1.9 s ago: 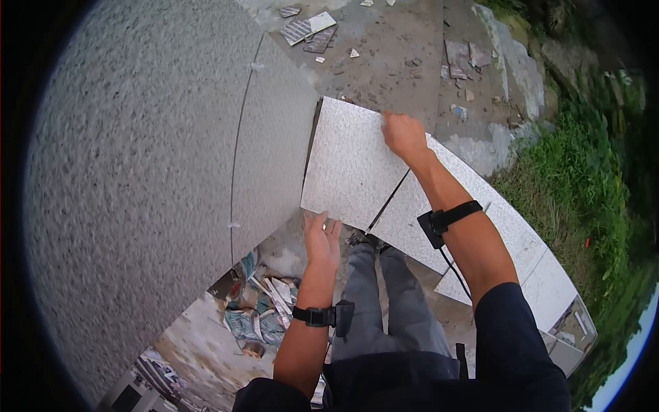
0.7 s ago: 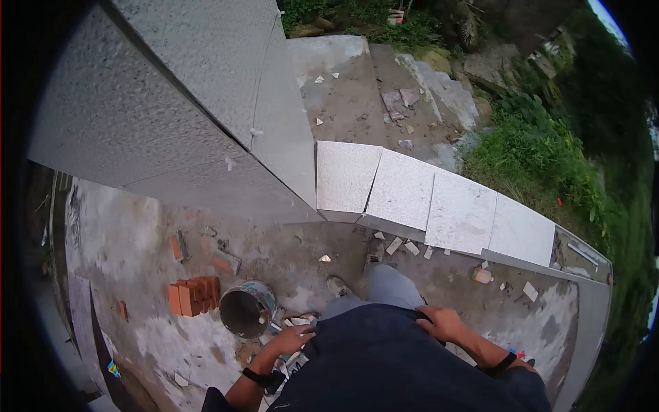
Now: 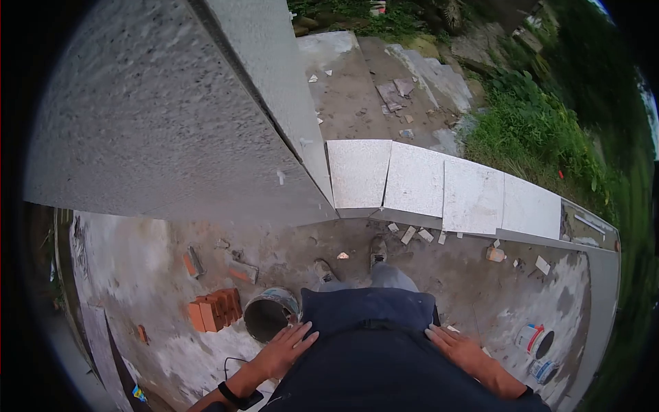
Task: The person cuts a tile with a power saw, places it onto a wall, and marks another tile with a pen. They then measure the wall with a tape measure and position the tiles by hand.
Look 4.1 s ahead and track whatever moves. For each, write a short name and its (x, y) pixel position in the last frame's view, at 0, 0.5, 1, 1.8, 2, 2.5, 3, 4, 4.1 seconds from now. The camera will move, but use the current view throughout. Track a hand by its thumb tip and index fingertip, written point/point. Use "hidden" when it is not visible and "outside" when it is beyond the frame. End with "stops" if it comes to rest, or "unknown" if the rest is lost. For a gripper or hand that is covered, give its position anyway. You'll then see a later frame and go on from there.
left hand: (299, 354)/(315, 330) (294, 337)/(324, 323) (329, 350)/(350, 326) (336, 352)/(356, 326) (338, 353)/(356, 327) (332, 352)/(358, 326) stops
right hand: (440, 355)/(430, 335) (411, 358)/(404, 337) (438, 345)/(428, 328) stops

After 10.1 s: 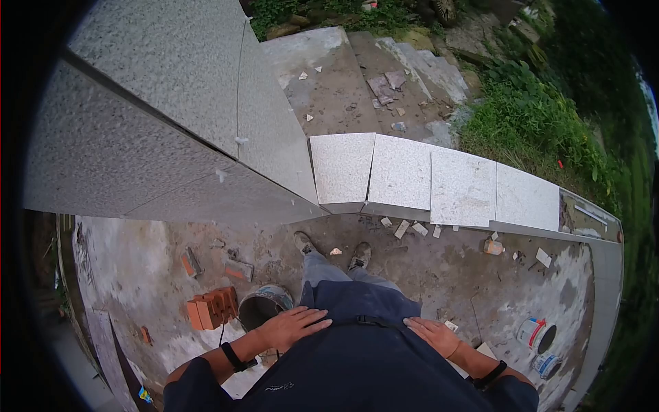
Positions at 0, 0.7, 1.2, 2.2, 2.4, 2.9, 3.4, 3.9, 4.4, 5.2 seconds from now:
left hand: (309, 347)/(330, 320) (310, 349)/(330, 321) (311, 348)/(330, 321) (310, 349)/(331, 320) (310, 349)/(330, 321) (311, 351)/(331, 320) (310, 351)/(330, 321) (310, 349)/(331, 320) (311, 346)/(332, 320) (325, 308)/(348, 307)

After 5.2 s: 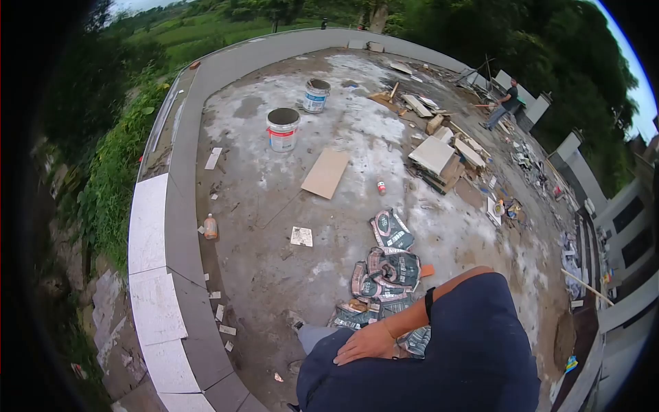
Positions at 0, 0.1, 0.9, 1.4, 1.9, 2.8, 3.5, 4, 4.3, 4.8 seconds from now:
large rectangular white speckled tile: (494, 212) (494, 212) (494, 212) (494, 212) (494, 212) (494, 212) (494, 212) (494, 212) (494, 209) (503, 188)
orange handheld power saw: (500, 207) (500, 207) (500, 207) (500, 207) (500, 207) (500, 207) (500, 207) (500, 206) (508, 215) (508, 229)
left hand: outside/(269, 397) (268, 402)/(258, 384) (313, 253)/(304, 244) (384, 199)/(377, 198) (416, 179)/(410, 180) (504, 171)/(500, 170) (500, 180)/(497, 182) (489, 207)/(485, 207) (492, 207)/(490, 207) (503, 187)/(502, 186)
right hand: (378, 367)/(340, 361) (389, 363)/(354, 355) (459, 301)/(462, 305) (434, 300)/(432, 310) (463, 249)/(462, 256) (516, 223)/(515, 227) (522, 203)/(522, 205) (502, 201)/(501, 200) (511, 210)/(509, 208) (509, 222)/(507, 221)

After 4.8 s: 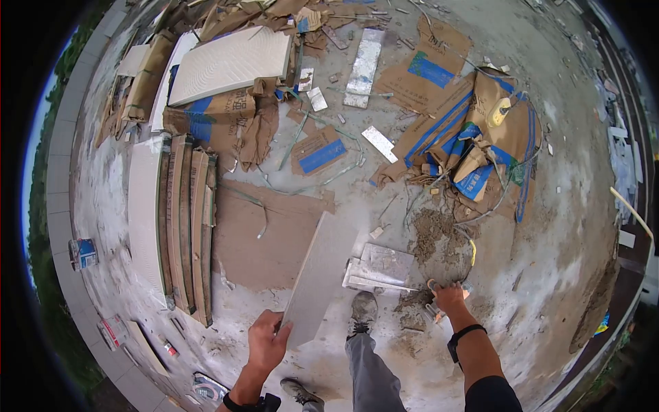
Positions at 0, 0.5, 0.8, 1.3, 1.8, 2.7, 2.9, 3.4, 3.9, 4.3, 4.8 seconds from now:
large rectangular white speckled tile: (322, 270) hidden hidden hidden outside outside outside outside outside stops

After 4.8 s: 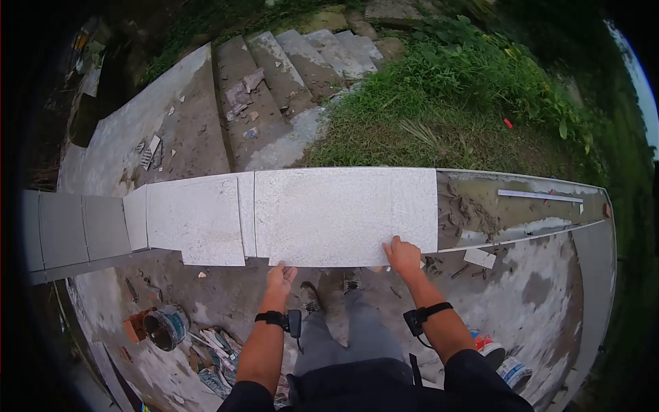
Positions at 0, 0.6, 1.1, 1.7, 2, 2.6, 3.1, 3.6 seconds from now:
large rectangular white speckled tile: (332, 218) (326, 219) (326, 219) (326, 219) (326, 219) (328, 219) (337, 214) (353, 208)
left hand: (281, 261)/(284, 262) (275, 327)/(271, 317) (321, 385)/(315, 382) (318, 310)/(308, 311) (318, 284)/(310, 262) (339, 274)/(333, 244) (373, 267)/(366, 244) (390, 234)/(375, 220)
right hand: (385, 246)/(396, 247) outside outside (402, 396)/(401, 393) (408, 301)/(409, 296) (389, 260)/(387, 261) (521, 225)/(522, 224) (545, 201)/(550, 200)

